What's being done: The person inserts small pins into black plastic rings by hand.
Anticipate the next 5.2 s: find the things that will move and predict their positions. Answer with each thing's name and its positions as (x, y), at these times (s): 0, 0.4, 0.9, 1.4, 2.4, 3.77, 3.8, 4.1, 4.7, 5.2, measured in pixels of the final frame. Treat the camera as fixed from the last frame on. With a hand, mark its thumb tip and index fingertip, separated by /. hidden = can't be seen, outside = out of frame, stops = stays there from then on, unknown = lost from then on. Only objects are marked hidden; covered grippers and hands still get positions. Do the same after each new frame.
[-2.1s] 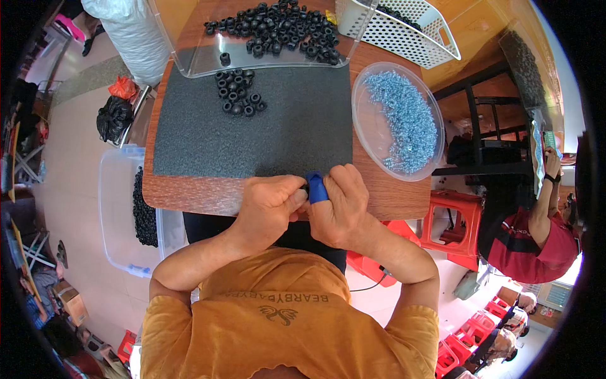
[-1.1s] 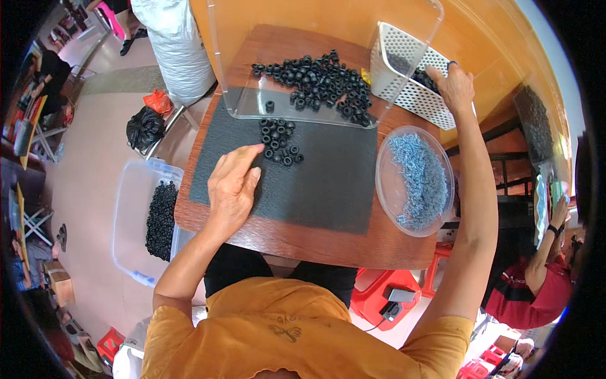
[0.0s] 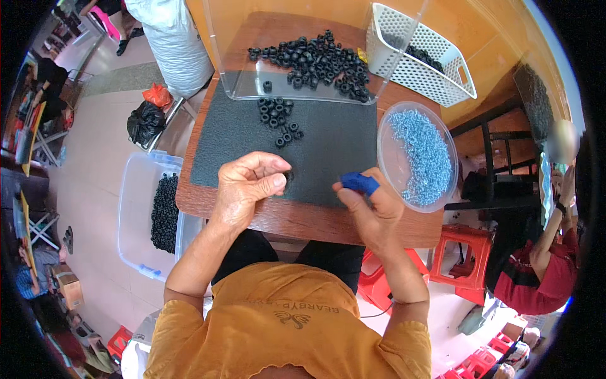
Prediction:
black plastic ring: (286, 174) (312, 199) (318, 191) (322, 184) (321, 183) (295, 188) (293, 186) (280, 177) (287, 174) (294, 172)
left hand: (285, 180)/(283, 165) (307, 203)/(310, 191) (329, 213)/(333, 201) (319, 185)/(322, 176) (317, 184)/(321, 173) (293, 190)/(295, 180) (291, 187)/(293, 178) (278, 177)/(281, 168) unknown
right hand: (344, 190)/(345, 186) (321, 201)/(323, 199) (343, 209)/(348, 203) (399, 144)/(405, 145) (383, 164)/(392, 161) (310, 146)/(315, 143) (308, 135)/(312, 130) (304, 130)/(300, 123) (291, 128)/(304, 123) (313, 182)/(311, 168)

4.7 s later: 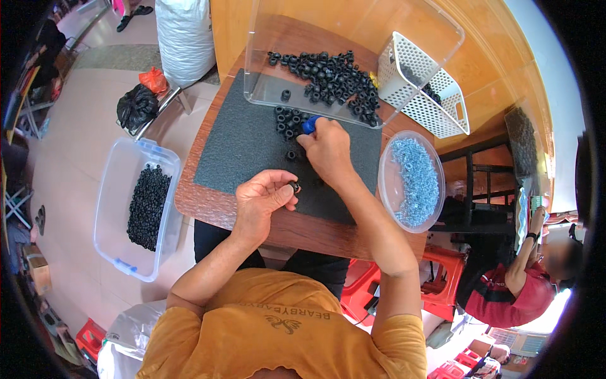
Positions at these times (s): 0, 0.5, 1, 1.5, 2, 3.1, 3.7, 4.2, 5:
black plastic ring: (302, 187) (309, 185) (318, 191) (329, 201) (335, 212) (338, 217) stops
small black pin: hidden (319, 192) (327, 203) (339, 210) (346, 214) stops
right hand: (302, 140)/(316, 137) (325, 197)/(328, 184) (330, 211)/(342, 199) (342, 214)/(350, 205) (349, 218)/(358, 212) (350, 221)/(353, 215) (346, 225)/(351, 223) (349, 224)/(350, 220) (351, 220)/(353, 216)

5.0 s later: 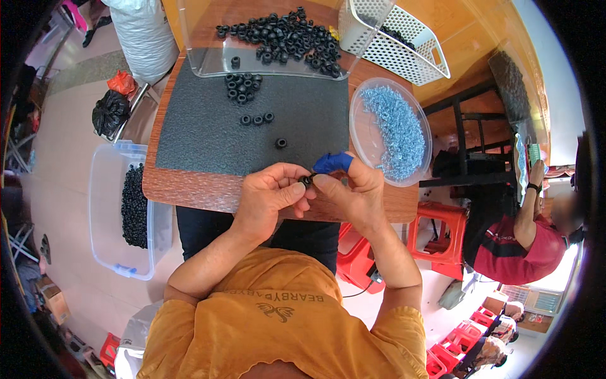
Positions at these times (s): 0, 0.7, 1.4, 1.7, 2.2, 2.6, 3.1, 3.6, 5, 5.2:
black plastic ring: (305, 182) (301, 182) (305, 185) (310, 185) (307, 180) (308, 188) (309, 189) (308, 191) (307, 198) (306, 198)
left hand: (302, 184)/(307, 174) (300, 184)/(304, 174) (299, 185)/(307, 178) (301, 184)/(307, 180) (302, 178)/(304, 179) (301, 178)/(307, 181) (301, 186)/(311, 191) (303, 183)/(312, 194) (300, 191)/(309, 199) (300, 187)/(308, 203)
right hand: (319, 179)/(320, 174) (312, 185)/(317, 176) (315, 186)/(321, 179) (316, 189)/(321, 181) (300, 199)/(315, 177) (304, 195)/(318, 188) (309, 196)/(318, 182) (309, 200)/(329, 206) (304, 204)/(326, 208) (302, 204)/(323, 207)

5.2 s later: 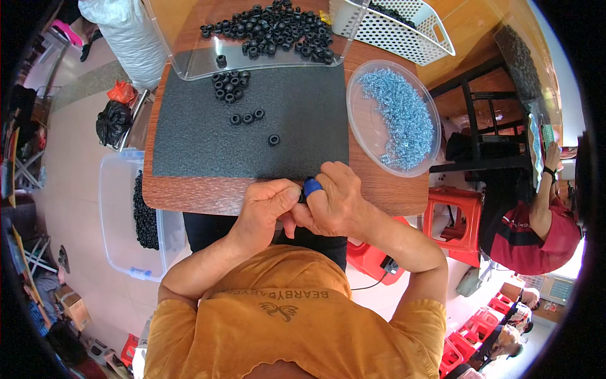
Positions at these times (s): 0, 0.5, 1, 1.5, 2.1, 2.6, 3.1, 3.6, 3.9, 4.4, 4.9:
black plastic ring: (303, 196) (299, 183) (298, 181) (299, 178) (294, 182) (294, 180) (297, 180) (299, 180) (299, 176) (303, 182) (299, 185)
left hand: (294, 186)/(306, 201) (292, 177)/(303, 184) (290, 178)/(298, 176) (292, 180)/(300, 179) (291, 182)/(302, 173) (289, 181)/(300, 171) (292, 183)/(301, 173) (292, 177)/(297, 176) (291, 172)/(297, 174) (292, 176)/(300, 177) (289, 182)/(298, 184)
right hand: (299, 202)/(322, 205) (294, 197)/(317, 194) (295, 198)/(306, 180) (304, 181)/(310, 181) (309, 182)/(309, 177) (309, 182)/(309, 176) (309, 184)/(309, 175) (305, 188)/(306, 176) (293, 195)/(304, 169) (299, 193)/(309, 180) (297, 196)/(305, 183)

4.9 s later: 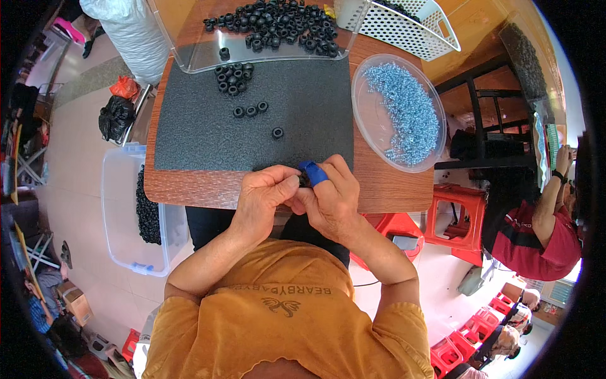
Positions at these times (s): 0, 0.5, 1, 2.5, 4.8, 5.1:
left hand: (293, 176)/(302, 178) (294, 174)/(302, 178) (299, 182)/(304, 182) outside (231, 68)/(234, 66) (233, 68)/(235, 66)
right hand: (301, 190)/(309, 177) (298, 190)/(308, 174) (307, 199)/(317, 199) (415, 10)/(424, 12) unknown

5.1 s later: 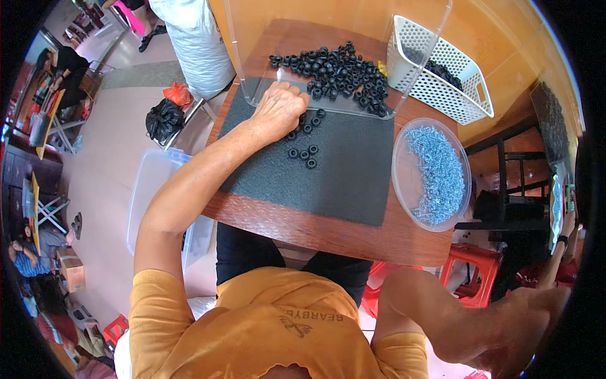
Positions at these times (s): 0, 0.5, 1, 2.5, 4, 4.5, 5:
black plastic ring: (311, 164) (311, 164) hidden (313, 193) (333, 211) (320, 203) hidden
left hand: (293, 109)/(294, 107) (318, 117)/(324, 110) (326, 163)/(333, 159) (312, 198)/(318, 187) (323, 206)/(334, 201) (310, 200)/(322, 195) (316, 197)/(326, 195)

